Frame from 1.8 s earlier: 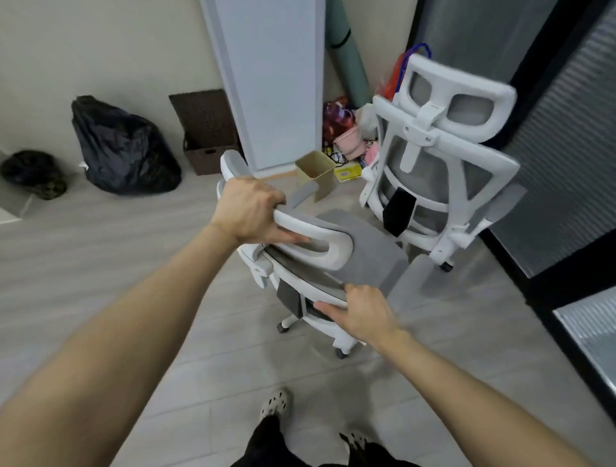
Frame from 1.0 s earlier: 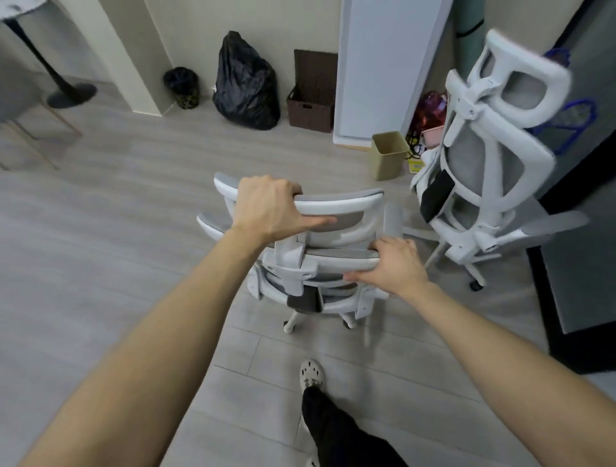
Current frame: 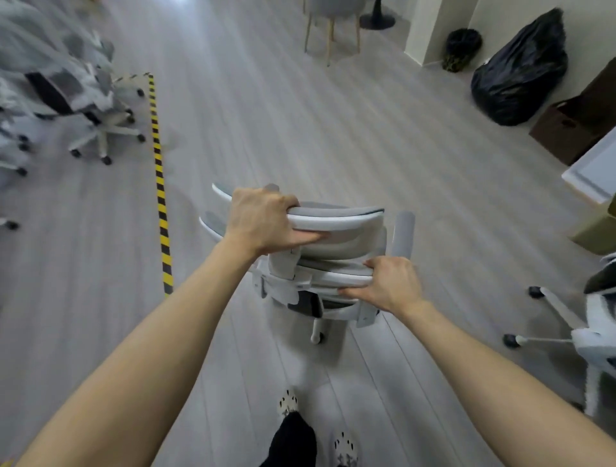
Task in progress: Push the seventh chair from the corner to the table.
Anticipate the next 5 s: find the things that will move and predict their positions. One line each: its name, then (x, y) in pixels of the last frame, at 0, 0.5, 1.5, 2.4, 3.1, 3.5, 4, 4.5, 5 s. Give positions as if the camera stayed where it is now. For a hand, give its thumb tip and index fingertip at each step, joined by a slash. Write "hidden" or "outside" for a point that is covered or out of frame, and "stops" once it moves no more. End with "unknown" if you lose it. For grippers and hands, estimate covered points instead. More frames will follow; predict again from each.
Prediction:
white office chair with grey mesh: (313, 274) (198, 324) outside outside outside outside outside outside outside
left hand: (323, 228)/(287, 217) (180, 288)/(147, 278) outside outside outside outside outside outside outside
right hand: (337, 287)/(366, 277) (228, 343)/(264, 317) (31, 338)/(83, 304) outside outside outside outside outside outside

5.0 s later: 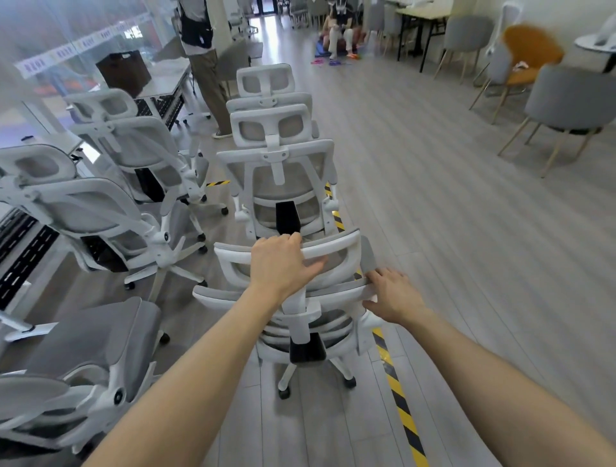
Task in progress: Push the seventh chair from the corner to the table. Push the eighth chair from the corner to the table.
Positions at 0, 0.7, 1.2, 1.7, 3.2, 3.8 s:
white office chair with grey mesh: (300, 308) (314, 299) stops
left hand: (328, 258)/(296, 257) outside outside unknown
right hand: (360, 303)/(367, 281) outside unknown

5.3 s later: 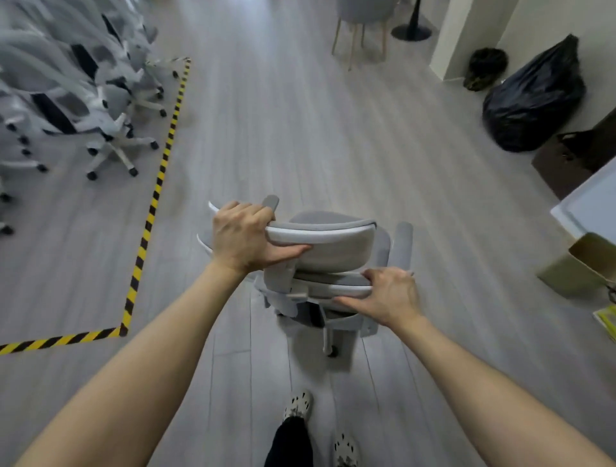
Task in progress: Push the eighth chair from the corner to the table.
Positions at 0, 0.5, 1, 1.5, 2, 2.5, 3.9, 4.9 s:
white office chair with grey mesh: (318, 279) (232, 308) (138, 336) (50, 343) (13, 299) outside outside outside
left hand: (305, 238)/(263, 232) (187, 276)/(140, 290) (47, 323)/outside outside outside outside outside outside
right hand: (332, 296)/(366, 288) (251, 317)/(280, 291) (145, 349)/(180, 313) (33, 352)/(85, 315) outside/(33, 274) outside outside outside

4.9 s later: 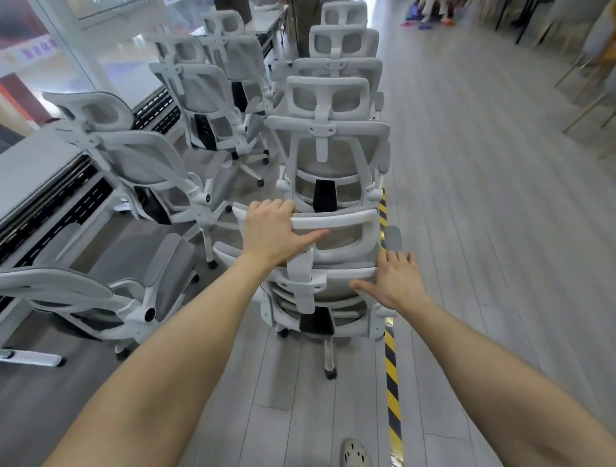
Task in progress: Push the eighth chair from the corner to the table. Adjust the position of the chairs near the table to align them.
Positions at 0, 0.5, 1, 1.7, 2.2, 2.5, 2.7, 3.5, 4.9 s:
white office chair with grey mesh: (316, 281) (328, 277) (328, 277) (328, 277) hidden hidden hidden hidden hidden
white office chair with grey mesh: (106, 287) (106, 287) (106, 287) (87, 289) (88, 298) (81, 301) (71, 302) (42, 338) (70, 314)
left hand: (327, 226)/(288, 223) (198, 367)/(194, 346) (31, 386)/(24, 380) outside outside outside outside outside outside
right hand: (349, 279)/(382, 262) (271, 346)/(283, 333) (115, 336)/(128, 325) outside/(26, 275) outside/(15, 285) outside/(17, 277) outside/(10, 266) outside/(1, 252) (32, 228)/(41, 221)

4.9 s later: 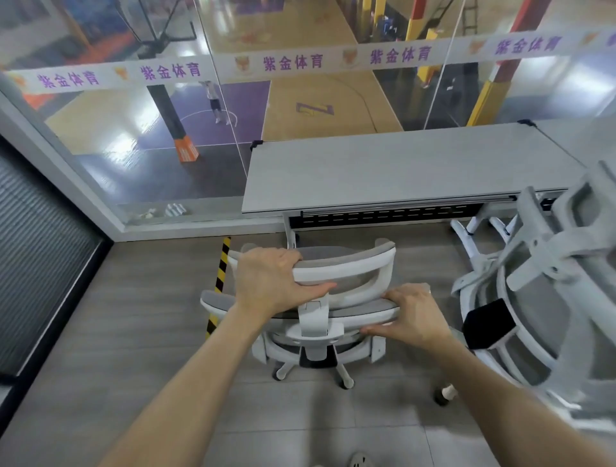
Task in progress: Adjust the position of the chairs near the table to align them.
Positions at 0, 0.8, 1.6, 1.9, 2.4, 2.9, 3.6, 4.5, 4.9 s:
white office chair with grey mesh: (316, 316) (337, 308) (351, 292) (339, 291) (334, 293) (330, 293) (332, 290) (335, 278) (335, 278)
white office chair with grey mesh: (549, 308) (549, 308) (549, 308) (549, 308) (549, 308) (549, 308) (549, 308) (566, 316) (551, 302)
left hand: (331, 274)/(293, 267) (365, 247)/(326, 243) (378, 236)/(340, 238) (364, 232)/(327, 233) (359, 233)/(323, 234) (353, 236)/(320, 232) (387, 242)/(357, 221) outside/(607, 222) outside
right hand: (363, 329)/(382, 305) (393, 308)/(408, 283) (403, 293)/(420, 272) (390, 289)/(406, 267) (386, 291)/(400, 266) (382, 293)/(399, 272) (399, 286)/(409, 263) (593, 326)/(615, 343) outside

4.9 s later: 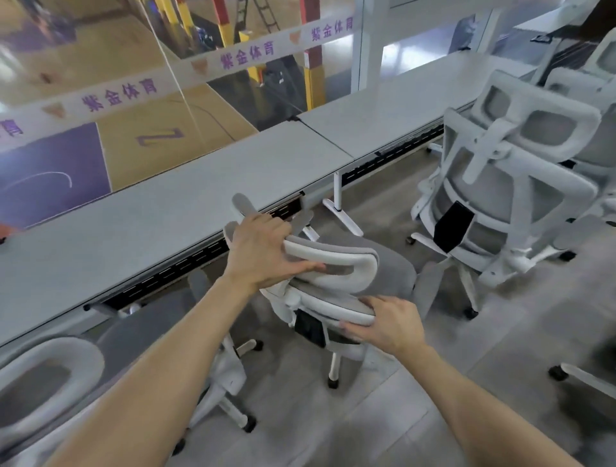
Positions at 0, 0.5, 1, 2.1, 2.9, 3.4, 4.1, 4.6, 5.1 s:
white office chair with grey mesh: (332, 294) (331, 238) (364, 199) (472, 175) (415, 181) (414, 172) (421, 179) (276, 295) (276, 295)
white office chair with grey mesh: (501, 193) (501, 193) (501, 193) (501, 193) (501, 193) (501, 193) (501, 193) (501, 193) (509, 177)
left hand: (324, 261)/(281, 246) (323, 229)/(286, 226) (361, 192)/(323, 197) (399, 212)/(369, 215) (366, 210)/(331, 213) (367, 204)/(338, 205) (369, 202)/(335, 196) (454, 156)/(438, 140) (520, 130)/(526, 97)
right hand: (340, 322)/(360, 305) (371, 267)/(382, 247) (376, 235)/(386, 212) (416, 234)/(415, 212) (388, 234)/(388, 212) (389, 228)/(388, 207) (388, 230)/(387, 207) (480, 197)/(484, 187) (530, 186)/(549, 188)

